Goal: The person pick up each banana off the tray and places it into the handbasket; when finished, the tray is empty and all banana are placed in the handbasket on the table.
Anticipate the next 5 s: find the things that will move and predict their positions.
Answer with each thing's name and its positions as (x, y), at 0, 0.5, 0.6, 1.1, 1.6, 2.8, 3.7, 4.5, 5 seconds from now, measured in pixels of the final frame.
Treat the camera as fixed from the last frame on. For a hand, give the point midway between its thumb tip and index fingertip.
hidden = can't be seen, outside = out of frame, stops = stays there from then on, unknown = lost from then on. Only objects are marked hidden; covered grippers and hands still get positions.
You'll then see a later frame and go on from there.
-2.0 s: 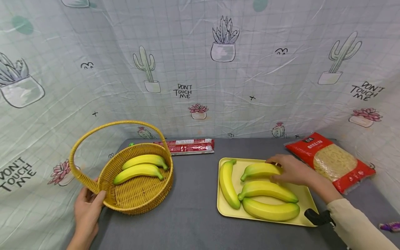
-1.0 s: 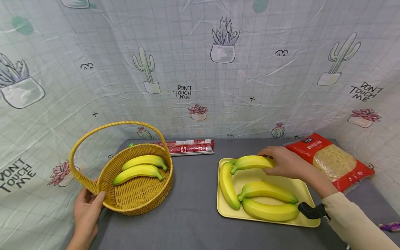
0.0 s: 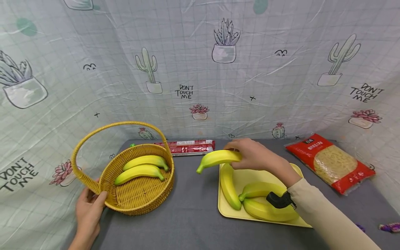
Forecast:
yellow banana: (222, 156) (201, 160) (198, 160) (176, 160) (154, 167) (131, 167) (131, 174) (136, 181) (139, 180)
right hand: (227, 159) (207, 161) (204, 161) (184, 162) (164, 168) (144, 166) (137, 180) (137, 180) (141, 178)

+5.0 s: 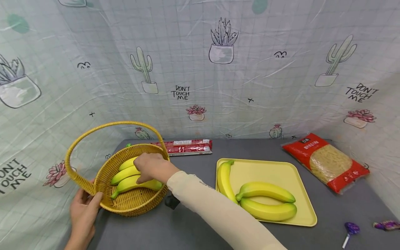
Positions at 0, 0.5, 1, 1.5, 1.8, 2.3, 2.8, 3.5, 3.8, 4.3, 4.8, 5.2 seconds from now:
yellow banana: (266, 190) (266, 190) (266, 190) (266, 190) (266, 190) (266, 190) (266, 190) (266, 190) (266, 190) (262, 187) (261, 187) (260, 183)
right hand: (137, 180) (138, 178) (141, 175) (156, 166) (172, 160) (192, 153) (219, 161) (243, 178) (251, 185) (258, 190) (259, 190) (260, 186)

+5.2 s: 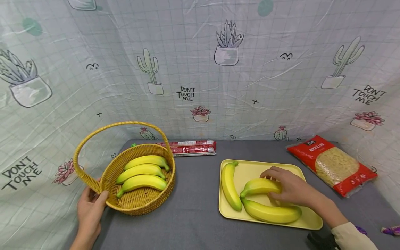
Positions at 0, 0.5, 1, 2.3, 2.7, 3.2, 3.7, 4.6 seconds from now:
yellow banana: (267, 185) (265, 181) (258, 173) (234, 158) (224, 156) (210, 153) (196, 152) (169, 154)
right hand: (264, 188) (266, 183) (259, 175) (236, 161) (226, 157) (213, 155) (200, 153) (175, 155)

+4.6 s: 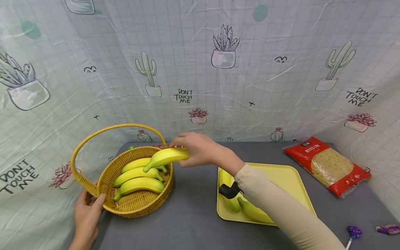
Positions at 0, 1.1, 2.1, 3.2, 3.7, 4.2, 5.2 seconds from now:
yellow banana: (168, 155) (140, 170) (132, 164) (142, 161) (143, 161) (146, 162) (146, 162)
right hand: (173, 157) (145, 171) (137, 168) (143, 165) (139, 160) (138, 161) (129, 167)

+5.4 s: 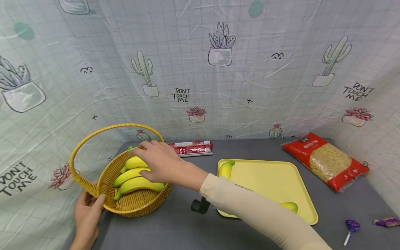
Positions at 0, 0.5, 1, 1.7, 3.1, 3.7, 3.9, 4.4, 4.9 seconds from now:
yellow banana: (225, 171) (225, 171) (225, 171) (225, 171) (226, 183) (224, 185) (224, 184) (225, 181) (219, 178)
right hand: (132, 163) (152, 157) (177, 157) (205, 161) (224, 176) (225, 178) (226, 177) (228, 176) (223, 173)

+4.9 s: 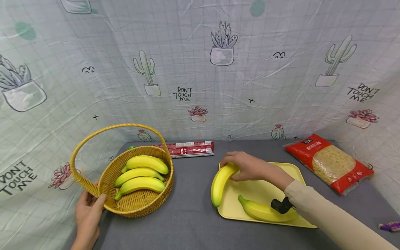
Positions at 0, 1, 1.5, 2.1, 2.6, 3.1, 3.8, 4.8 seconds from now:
yellow banana: (220, 179) (191, 175) (173, 174) (148, 174) (136, 172) (131, 166) (130, 165) (132, 172)
right hand: (225, 174) (199, 168) (182, 166) (160, 167) (152, 165) (144, 164) (142, 167) (137, 173)

